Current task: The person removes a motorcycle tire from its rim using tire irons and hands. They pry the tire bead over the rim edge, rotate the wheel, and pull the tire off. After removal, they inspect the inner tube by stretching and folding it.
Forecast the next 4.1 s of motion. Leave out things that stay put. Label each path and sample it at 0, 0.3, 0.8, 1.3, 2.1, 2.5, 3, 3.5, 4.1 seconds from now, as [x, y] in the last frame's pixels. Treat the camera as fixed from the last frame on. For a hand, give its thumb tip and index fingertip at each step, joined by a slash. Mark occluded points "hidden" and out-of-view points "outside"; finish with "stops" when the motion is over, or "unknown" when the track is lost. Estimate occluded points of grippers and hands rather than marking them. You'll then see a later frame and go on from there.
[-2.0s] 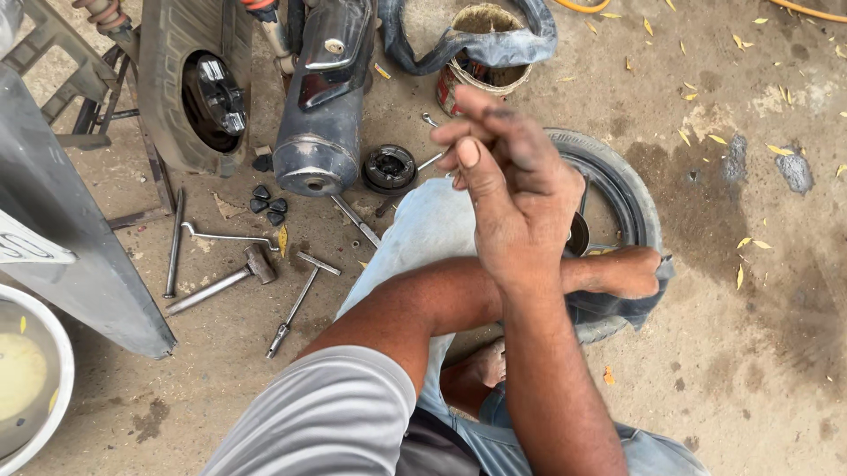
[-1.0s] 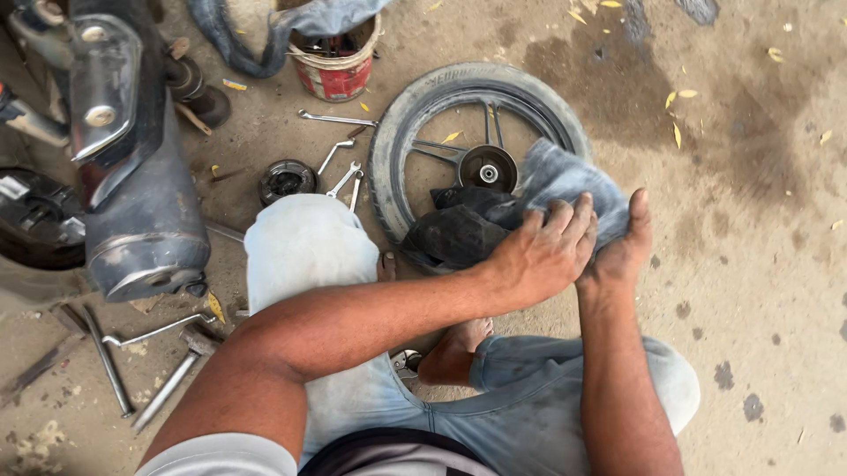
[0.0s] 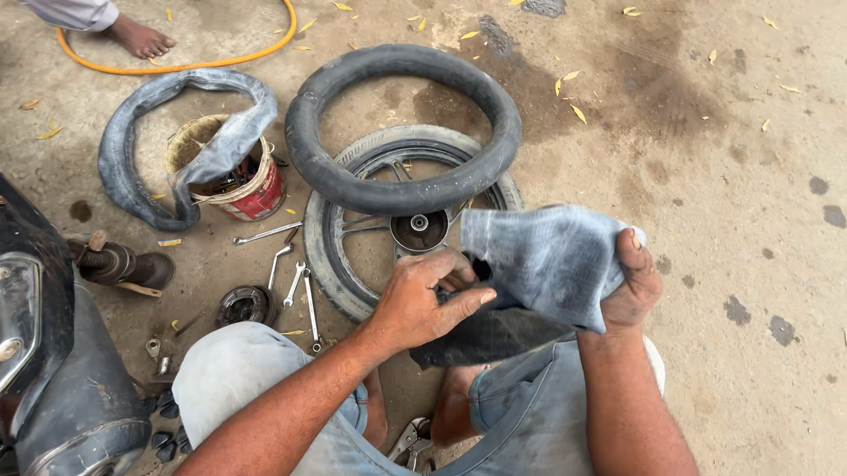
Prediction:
slit-open grey and black rubber inner tube: [523, 278] [509, 282] [404, 233] [441, 262] [468, 268] [423, 262] [401, 265] [452, 264] [413, 250]
left hand: [491, 295]/[478, 263] [488, 347]/[483, 313] [409, 250]/[408, 221] [462, 301]/[469, 272] [492, 338]/[498, 314] [391, 224]/[405, 229] [353, 213]/[367, 220] [403, 267]/[415, 254] [451, 352]/[459, 313]
right hand: [631, 237]/[604, 231] [605, 249]/[557, 227] [469, 251]/[475, 222] [471, 243]/[494, 214] [448, 262]/[444, 241] [464, 285]/[450, 272] [437, 302]/[416, 268] [518, 222]/[494, 216] [447, 272]/[461, 231]

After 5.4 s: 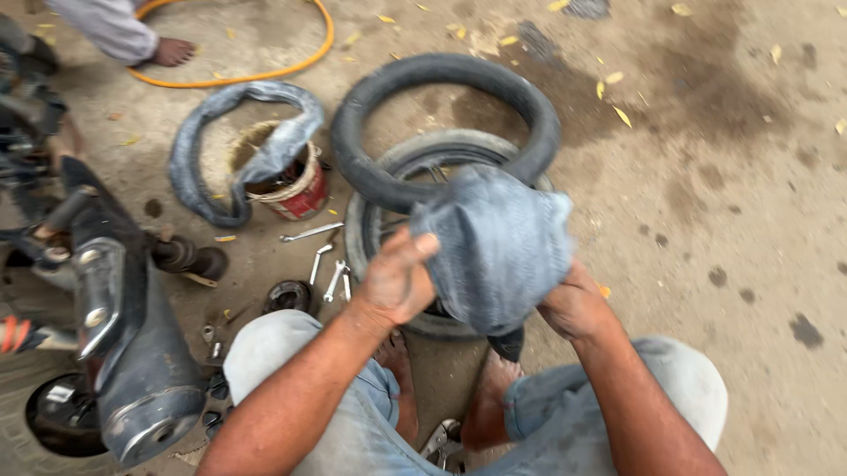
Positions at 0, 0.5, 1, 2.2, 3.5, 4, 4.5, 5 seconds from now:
slit-open grey and black rubber inner tube: [492, 251] [487, 236] [482, 259] [477, 268] [496, 286] [501, 281] [472, 289] [485, 275]
left hand: [428, 241]/[458, 211] [492, 294]/[506, 228] [444, 217]/[459, 213] [424, 209]/[452, 206] [464, 252]/[478, 238] [478, 247]/[493, 236] [443, 225]/[455, 218] [454, 336]/[466, 279]
right hand: [528, 289]/[520, 262] [527, 245]/[537, 223] [511, 295]/[507, 269] [574, 277]/[528, 225] [567, 265]/[551, 241] [559, 255]/[554, 222] [521, 300]/[509, 263] [552, 263]/[549, 238]

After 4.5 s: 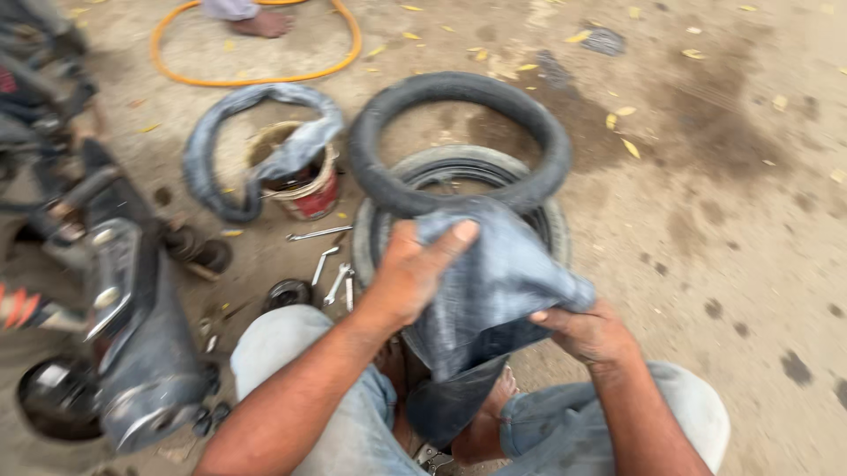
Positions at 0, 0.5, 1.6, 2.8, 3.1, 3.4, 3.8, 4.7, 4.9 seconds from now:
slit-open grey and black rubber inner tube: [487, 297] [500, 284] [484, 277] [588, 264] [597, 262] [563, 243] [595, 250] [545, 247] [545, 259]
left hand: [468, 232]/[478, 226] [467, 342]/[480, 288] [463, 252]/[465, 265] [526, 326]/[501, 308] [524, 328]/[518, 319] [472, 262]/[467, 277] [533, 318]/[525, 273] [519, 278]/[522, 267] [508, 266]/[515, 245]
right hand: [532, 313]/[522, 276] [566, 278]/[565, 254] [494, 302]/[493, 280] [675, 255]/[680, 239] [687, 248]/[686, 236] [684, 247]/[677, 235] [642, 255]/[633, 244] [595, 266]/[580, 250] [610, 262]/[594, 252]

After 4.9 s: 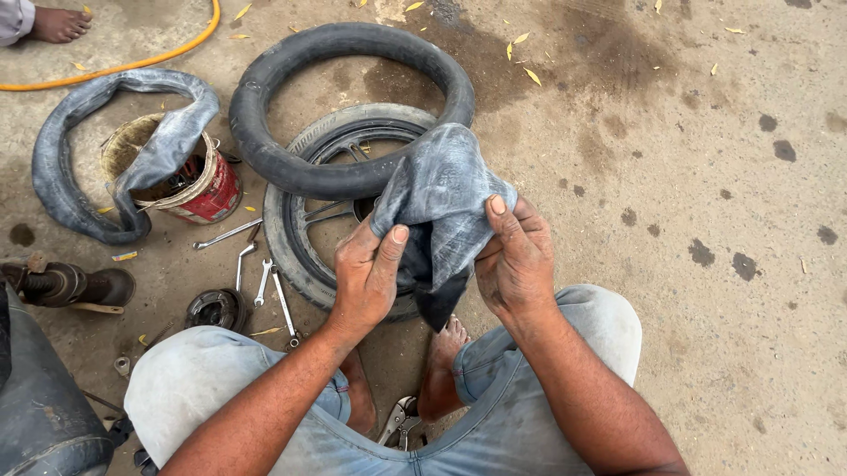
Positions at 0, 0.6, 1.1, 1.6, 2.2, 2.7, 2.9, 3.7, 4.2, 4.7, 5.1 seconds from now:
slit-open grey and black rubber inner tube: [439, 212] [387, 188] [425, 249] [411, 226] [405, 238] [374, 217] [388, 227] [450, 219] [412, 226] [452, 205] [431, 219]
left hand: [400, 229]/[408, 204] [380, 221]/[378, 178] [469, 322]/[473, 296] [372, 230]/[401, 215] [382, 214]/[408, 210] [327, 184]/[345, 176] [313, 171]/[339, 172] [396, 225]/[426, 244] [358, 210]/[375, 191] [431, 244]/[411, 175] [410, 223]/[402, 184]
right hand: [503, 200]/[487, 193] [514, 176]/[497, 178] [432, 232]/[422, 217] [482, 243]/[478, 225] [499, 199]/[470, 190] [430, 241]/[417, 226] [465, 245]/[446, 237] [541, 189]/[510, 179] [492, 212]/[472, 205] [547, 179]/[528, 170] [468, 231]/[467, 216]

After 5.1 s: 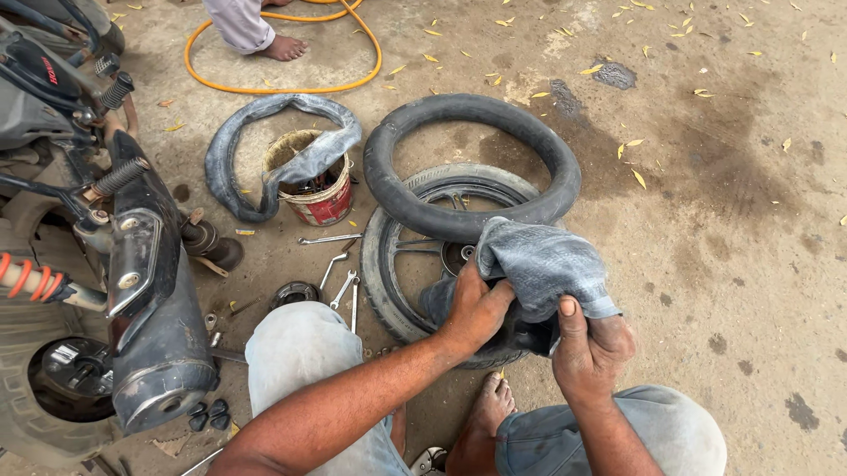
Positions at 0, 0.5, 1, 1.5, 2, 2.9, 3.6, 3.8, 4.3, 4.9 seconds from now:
slit-open grey and black rubber inner tube: [536, 278] [577, 283] [518, 284] [545, 276] [510, 298] [537, 303] [532, 297] [525, 309] [519, 288] [606, 268]
left hand: [516, 276]/[517, 240] [517, 288]/[525, 284] [479, 249]/[503, 252] [514, 268]/[514, 242] [475, 227]/[498, 237] [509, 292]/[512, 303] [515, 302]/[534, 283] [511, 290]/[527, 270] [495, 255]/[514, 217] [531, 319]/[530, 261]
right hand: [569, 299]/[570, 286] [663, 286]/[654, 279] [590, 306]/[558, 266] [568, 291]/[573, 280] [588, 318]/[564, 271] [621, 277]/[600, 256] [610, 301]/[595, 281] [603, 328]/[575, 290] [603, 342]/[552, 277] [719, 344]/[664, 232]

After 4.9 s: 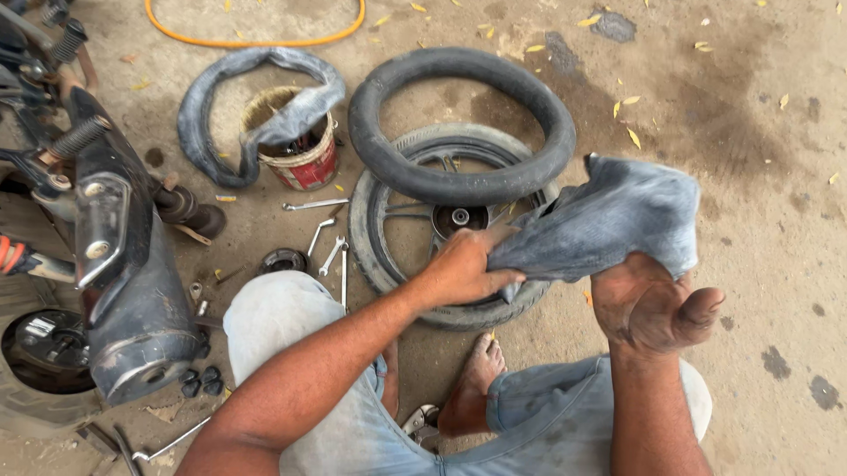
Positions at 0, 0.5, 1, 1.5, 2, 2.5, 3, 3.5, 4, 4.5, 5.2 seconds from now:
slit-open grey and black rubber inner tube: [602, 227] [625, 231] [550, 254] [532, 269] [517, 286] [517, 283] [497, 273] [483, 277] [426, 272] [462, 279] [462, 279]
left hand: [523, 281]/[523, 222] [509, 244]/[510, 236] [447, 222]/[429, 221] [429, 226]/[417, 233] unknown
right hand: [717, 301]/[664, 188] outside/[783, 236] [761, 318]/[742, 253] [746, 333]/[712, 263] [743, 344]/[697, 268] [724, 330]/[677, 254] [582, 261]/[587, 239] [546, 266]/[553, 242] [530, 263]/[535, 242] [585, 281]/[590, 265] [586, 290]/[592, 270]

